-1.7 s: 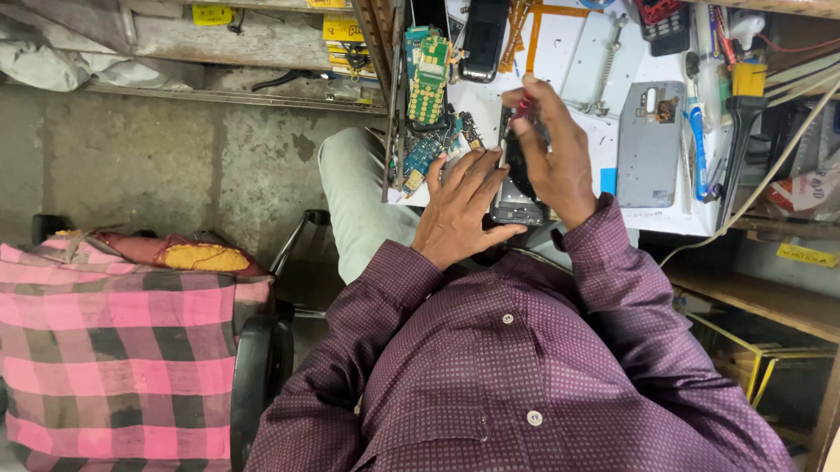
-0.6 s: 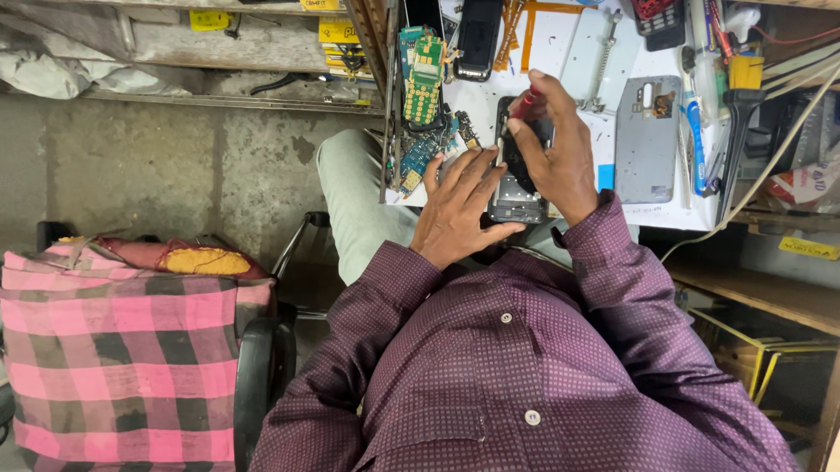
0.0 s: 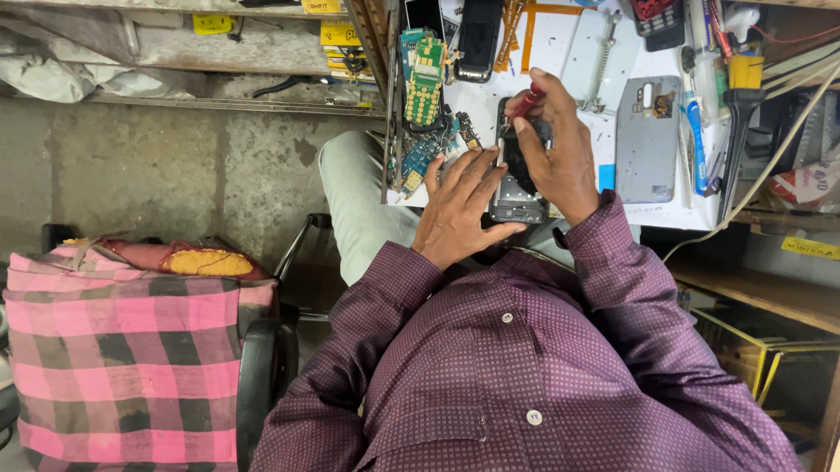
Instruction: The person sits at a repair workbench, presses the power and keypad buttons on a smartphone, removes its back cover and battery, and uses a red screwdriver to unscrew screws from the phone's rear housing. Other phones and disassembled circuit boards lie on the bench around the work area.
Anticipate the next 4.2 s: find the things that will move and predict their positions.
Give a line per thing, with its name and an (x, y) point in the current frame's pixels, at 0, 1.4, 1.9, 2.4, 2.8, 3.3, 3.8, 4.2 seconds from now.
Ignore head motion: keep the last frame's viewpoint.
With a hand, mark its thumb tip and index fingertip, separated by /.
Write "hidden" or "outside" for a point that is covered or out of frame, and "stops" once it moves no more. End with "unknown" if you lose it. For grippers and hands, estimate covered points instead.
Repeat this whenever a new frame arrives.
red screwdriver: (526, 104) (523, 108) (521, 108) (525, 106) (583, 102) (703, 132) (674, 142) (593, 153)
left hand: (523, 228)/(500, 167) (522, 224)/(499, 162) (521, 223)/(498, 161) (521, 224)/(497, 162) (515, 185)/(502, 148) (592, 158)/(592, 155) (582, 114)/(590, 106) (499, 83)/(498, 75)
right hand: (516, 124)/(536, 70) (513, 127)/(530, 78) (513, 127)/(532, 76) (513, 128)/(536, 77) (556, 122)/(624, 65) (659, 144)/(754, 116) (641, 172)/(701, 122) (573, 173)/(588, 131)

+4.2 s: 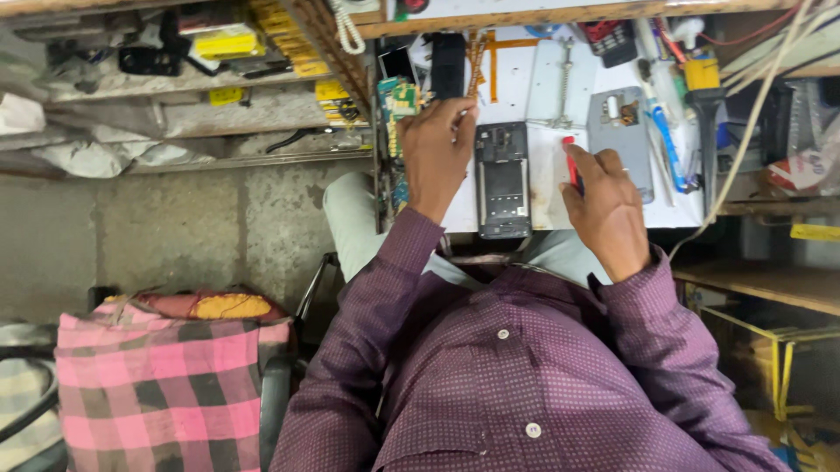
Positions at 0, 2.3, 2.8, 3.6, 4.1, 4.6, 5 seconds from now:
red screwdriver: (572, 165) (574, 170) (574, 170) (574, 170) (572, 157) (571, 152) (583, 145)
left hand: (477, 112)/(475, 106) (714, 207)/(725, 171) (820, 432)/outside (510, 234)/(489, 161) (517, 253)/(495, 177) stops

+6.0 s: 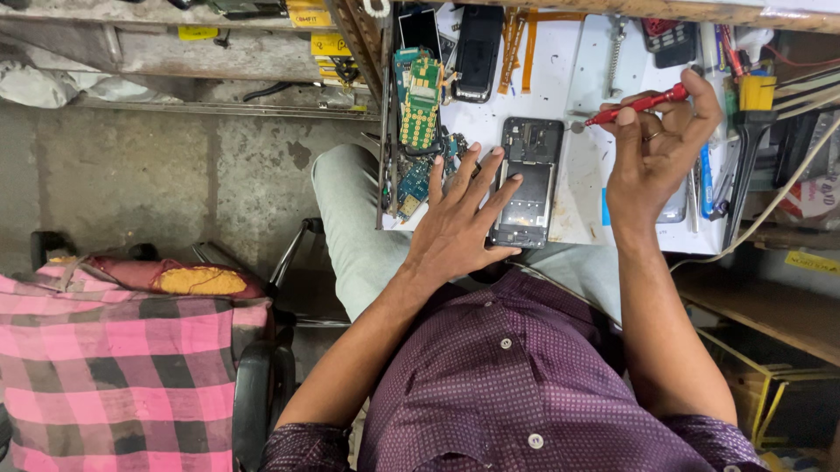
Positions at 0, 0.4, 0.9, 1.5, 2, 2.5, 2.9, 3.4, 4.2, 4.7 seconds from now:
red screwdriver: (634, 106) (614, 99) (585, 102) (570, 107) (580, 102) (571, 98) (571, 92) (577, 96) stops
left hand: (516, 257)/(517, 178) (514, 257)/(517, 180) (507, 256)/(518, 180) (511, 250)/(506, 198) stops
right hand: (624, 113)/(684, 86) (603, 107)/(653, 80) (580, 115)/(610, 81) (582, 107)/(592, 88) (569, 100)/(596, 65) (557, 98)/(579, 58) (554, 103)/(586, 56) (560, 109)/(601, 58) (561, 111)/(614, 62) (556, 113)/(612, 63)

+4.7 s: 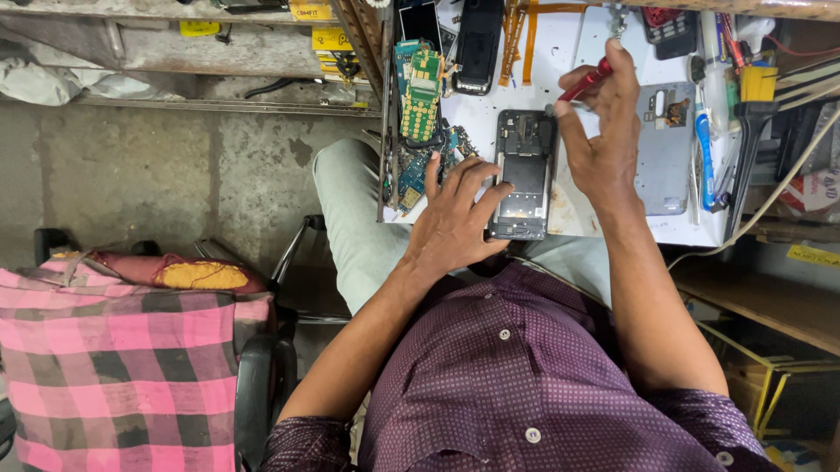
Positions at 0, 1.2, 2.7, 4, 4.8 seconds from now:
red screwdriver: (583, 85) (582, 82) (718, 127) (516, 78) (723, 125)
black smartphone without back cover: (522, 174) (521, 173) (521, 169) (439, 108) (524, 182)
left hand: (507, 240)/(507, 188) (507, 235)/(507, 186) (500, 224)/(511, 189) (412, 155)/(401, 126) (486, 221)/(514, 202)
right hand: (558, 105)/(614, 54) (558, 104)/(615, 51) (696, 139)/(719, 129) (512, 97)/(494, 98) (710, 123)/(701, 123)

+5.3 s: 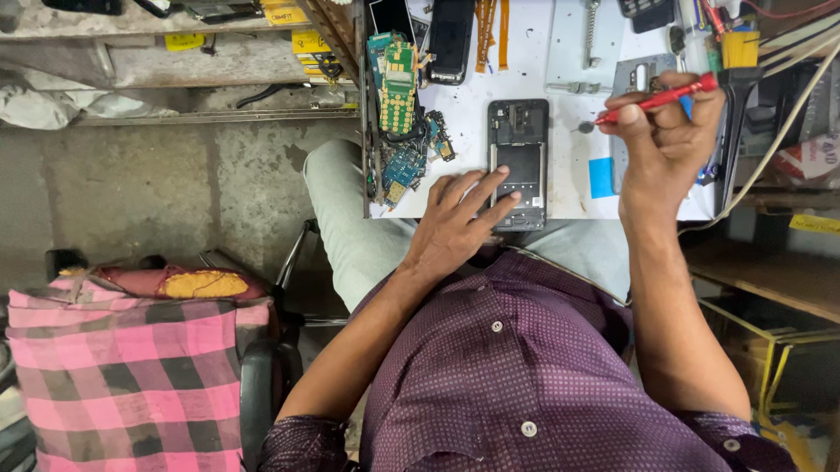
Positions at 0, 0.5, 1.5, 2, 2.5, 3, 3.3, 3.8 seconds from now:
red screwdriver: (654, 102) (612, 81) (594, 87) (567, 100) (565, 96) (561, 101) (560, 85) (566, 82)
left hand: (488, 221)/(514, 194) (514, 235)/(509, 187) stops
right hand: (624, 103)/(664, 90) (592, 92)/(658, 46) (573, 100)/(628, 56) (554, 110)/(586, 69) (551, 103)/(576, 68) (551, 108)/(570, 73) (550, 95)/(573, 48) (555, 105)/(584, 54)

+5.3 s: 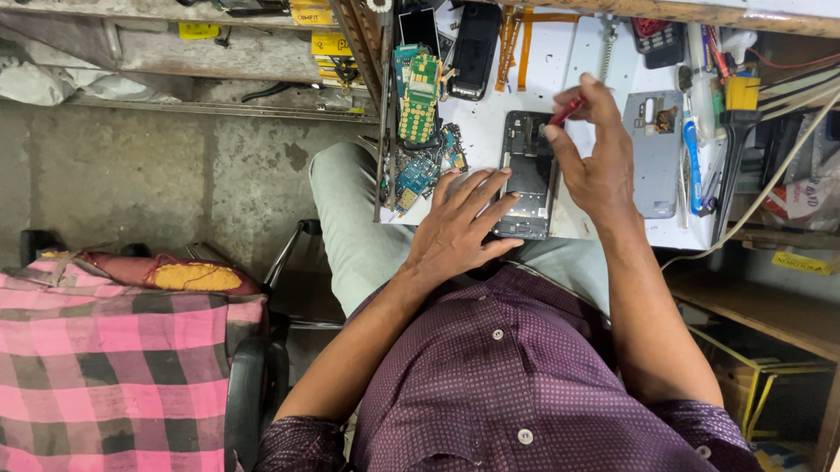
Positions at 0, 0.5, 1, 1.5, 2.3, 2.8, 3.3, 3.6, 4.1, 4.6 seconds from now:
red screwdriver: (566, 111) (571, 107) (572, 106) (638, 114) (754, 167) (737, 185) (705, 170) (709, 172) (715, 166) (719, 176)
left hand: (518, 247)/(512, 196) (517, 246)/(510, 196) (519, 250)/(511, 196) (537, 200)/(533, 166) (624, 165)/(622, 160) (605, 146)/(628, 128) (616, 151)/(637, 120) (609, 155)/(631, 125) (606, 159)/(629, 127) (617, 142)/(634, 111)
right hand: (549, 130)/(584, 80) (558, 123)/(599, 74) (550, 129)/(598, 75) (606, 131)/(685, 84) (720, 175)/(829, 171) (713, 188)/(745, 159) (661, 180)/(685, 162) (664, 181)/(684, 165) (668, 173)/(689, 160) (706, 169)/(705, 151)

